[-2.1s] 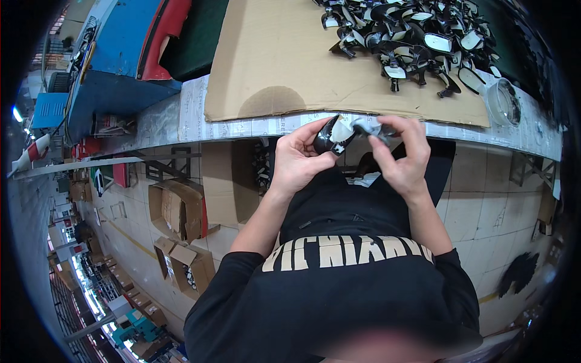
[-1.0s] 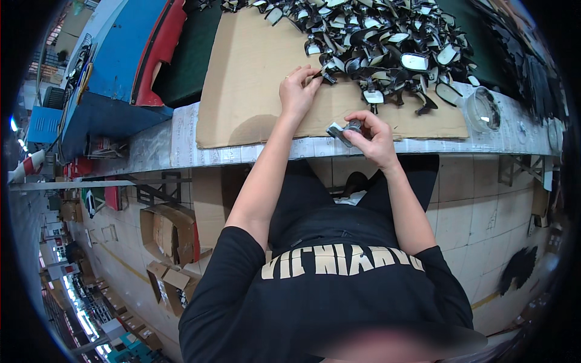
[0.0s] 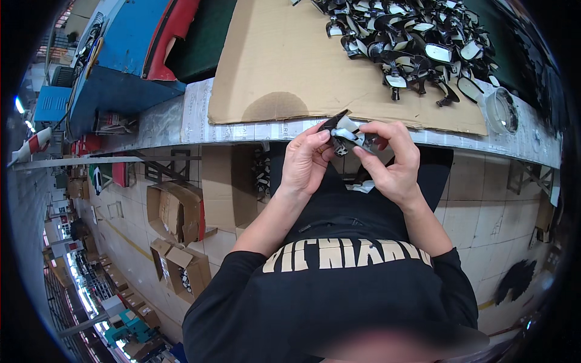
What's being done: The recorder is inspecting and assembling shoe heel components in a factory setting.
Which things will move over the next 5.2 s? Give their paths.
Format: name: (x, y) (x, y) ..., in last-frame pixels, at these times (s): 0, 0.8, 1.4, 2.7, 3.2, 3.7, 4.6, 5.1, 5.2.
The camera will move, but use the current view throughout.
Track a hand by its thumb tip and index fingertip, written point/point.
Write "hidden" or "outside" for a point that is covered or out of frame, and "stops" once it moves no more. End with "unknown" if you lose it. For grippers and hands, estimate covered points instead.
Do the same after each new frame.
small metal trimming tool: (356, 139) (380, 122) (383, 126) (368, 132) (365, 130) (377, 126) (366, 146) (372, 134) (381, 128)
black shoe heel: (339, 130) (339, 142) (325, 134) hidden hidden hidden hidden hidden hidden
black shoe heel: hidden hidden hidden (355, 77) (318, 97) (323, 109) (335, 137) (344, 146) (342, 150)
left hand: (321, 133)/(329, 119) (322, 145)/(328, 131) (302, 137)/(312, 123) (352, 81)/(354, 73) (325, 89)/(317, 70) (309, 112)/(313, 99) (322, 140)/(326, 124) (330, 153)/(333, 135) (329, 153)/(333, 135)
right hand: (359, 149)/(366, 130) (382, 131)/(391, 112) (383, 135)/(391, 119) (368, 136)/(368, 124) (368, 136)/(368, 123) (378, 132)/(382, 112) (368, 157)/(376, 137) (370, 144)/(378, 126) (380, 139)/(388, 122)

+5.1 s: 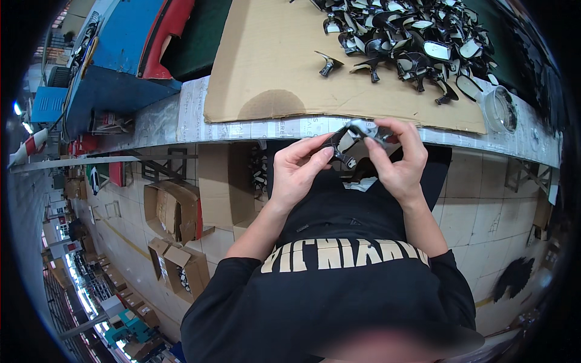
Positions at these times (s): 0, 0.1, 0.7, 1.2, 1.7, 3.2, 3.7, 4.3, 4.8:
small metal trimming tool: (370, 132) (380, 127) (378, 129) (375, 112) (377, 110) (368, 134) (358, 154) (366, 134) (365, 137)
black shoe heel: (342, 144) (341, 148) (333, 144) (330, 137) (267, 159) hidden hidden hidden hidden
black shoe heel: (328, 64) (328, 64) (328, 64) (328, 64) (328, 64) (331, 128) (335, 140) (341, 148) (331, 138)
left hand: (328, 151)/(331, 133) (327, 151)/(331, 133) (314, 145)/(320, 133) (306, 137)/(318, 129) (259, 141)/(267, 141) (317, 134)/(326, 113) (317, 145)/(322, 121) (325, 155)/(332, 132) (316, 147)/(323, 125)
right hand: (369, 142)/(377, 124) (378, 137)/(387, 120) (378, 137)/(387, 121) (379, 111)/(381, 100) (382, 107)/(381, 98) (367, 142)/(374, 121) (359, 167)/(366, 144) (365, 145)/(374, 124) (364, 144)/(373, 127)

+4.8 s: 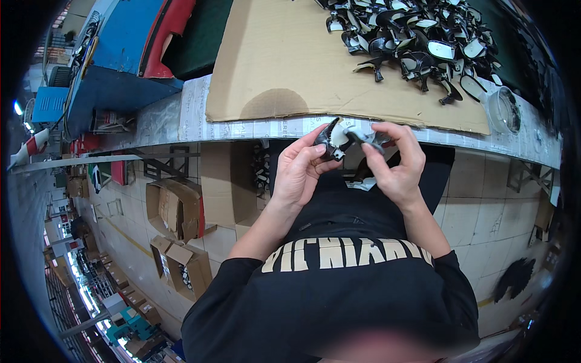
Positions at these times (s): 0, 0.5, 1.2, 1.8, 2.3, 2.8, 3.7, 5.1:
small metal trimming tool: (369, 138) (381, 125) (396, 106) (475, 72) (443, 43) (421, 45) (406, 42) (412, 46)
black shoe heel: (334, 139) (325, 136) (288, 141) hidden hidden hidden hidden hidden
left hand: (319, 147)/(326, 125) (303, 139)/(315, 121) (269, 145)/(277, 128) (280, 126)/(283, 121) (311, 98)/(310, 85) (384, 101)/(360, 46) (355, 80)/(334, 54) (209, 305)/(377, 296)
right hand: (367, 145)/(377, 128) (381, 129)/(390, 112) (394, 108)/(401, 95) (473, 71)/(475, 69) (447, 44)/(449, 45) (422, 42)/(427, 41) (401, 44)/(412, 40) (416, 47)/(419, 47)

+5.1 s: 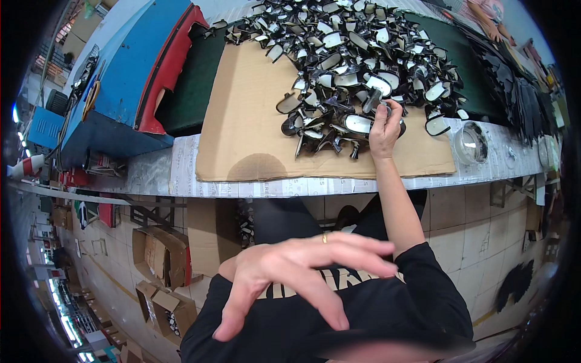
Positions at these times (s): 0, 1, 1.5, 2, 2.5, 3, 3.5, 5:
small metal trimming tool: (376, 103) (371, 104) (373, 102) (369, 104) (370, 105) (440, 112) (483, 138) (492, 149)
black shoe heel: (288, 103) (288, 103) (288, 103) (277, 99) (283, 121) (282, 128) (274, 126) (261, 127)
left hand: (215, 330)/(339, 320) (241, 357)/outside (323, 351)/(406, 283) (285, 101)/(283, 96) (286, 130)/(285, 125) (285, 138)/(281, 129) (277, 138)/(271, 127) (263, 139)/(253, 125)
right hand: (379, 104)/(383, 102) (375, 104)/(379, 102) (376, 103)/(381, 101) (372, 104)/(377, 101) (371, 104)/(378, 102) (440, 115)/(448, 110) (482, 141)/(487, 137) (491, 153)/(497, 145)

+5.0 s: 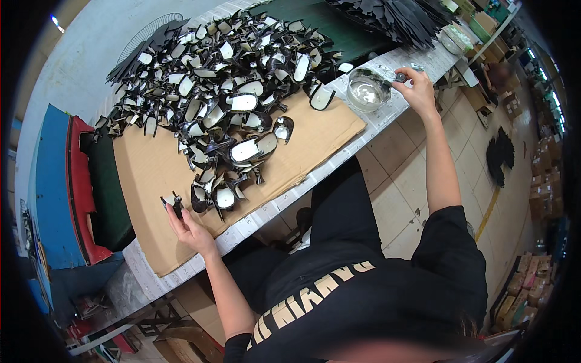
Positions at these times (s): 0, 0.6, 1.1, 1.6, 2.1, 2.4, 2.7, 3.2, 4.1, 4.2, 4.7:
small metal trimming tool: (393, 80) (400, 86) (341, 139) (255, 244) (274, 245) (267, 238) (270, 220) (272, 214) (274, 208) (274, 210) (279, 202)
black shoe heel: (173, 204) (174, 202) (217, 227) (232, 261) (239, 261) (246, 263) (245, 260) (238, 252) (242, 246) (242, 246) (205, 283)
left hand: (182, 211)/(168, 204) (184, 210)/(169, 204) (222, 241)/(199, 219) (250, 264)/(228, 239) (253, 267)/(232, 242) (261, 267)/(242, 243) (259, 265)/(240, 241) (249, 261)/(232, 237) (245, 258)/(234, 234) (243, 257)/(233, 233) (201, 288)/(194, 281)
right hand: (395, 84)/(397, 73) (402, 91)/(403, 78) (348, 144)/(346, 123) (267, 247)/(256, 233) (286, 251)/(273, 233) (279, 239)/(269, 225) (280, 226)/(274, 210) (281, 223)/(277, 207) (279, 215)/(277, 198) (279, 216)/(278, 199) (283, 206)/(281, 190)

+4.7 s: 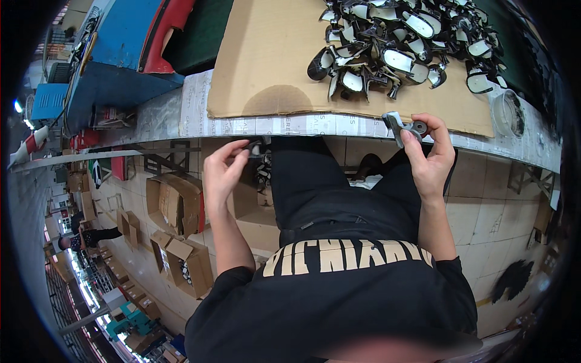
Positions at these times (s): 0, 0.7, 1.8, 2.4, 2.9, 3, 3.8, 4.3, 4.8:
small metal trimming tool: (403, 128) (402, 137) (369, 145) (369, 144) (389, 123) (389, 122) (398, 135) (380, 131) (382, 132)
black shoe heel: (320, 64) (313, 66) (338, 135) (341, 132) (327, 132) (312, 132) hidden hidden hidden
black shoe heel: hidden hidden (314, 65) (314, 65) (314, 65) (314, 65) (289, 53) (293, 72) (327, 120)
left hand: (246, 152)/(245, 141) (306, 76)/(301, 64) (317, 141)/(322, 125) (322, 143)/(326, 128) (304, 139)/(310, 126) (288, 140)/(293, 125) (313, 77)/(306, 55) (297, 69)/(288, 66) (307, 124)/(315, 109)
right hand: (403, 133)/(413, 119) (403, 145)/(413, 130) (372, 160)/(384, 136) (375, 154)/(386, 135) (389, 133)/(402, 116) (390, 133)/(402, 116) (397, 144)/(409, 129) (382, 141)/(392, 124) (383, 145)/(396, 122)

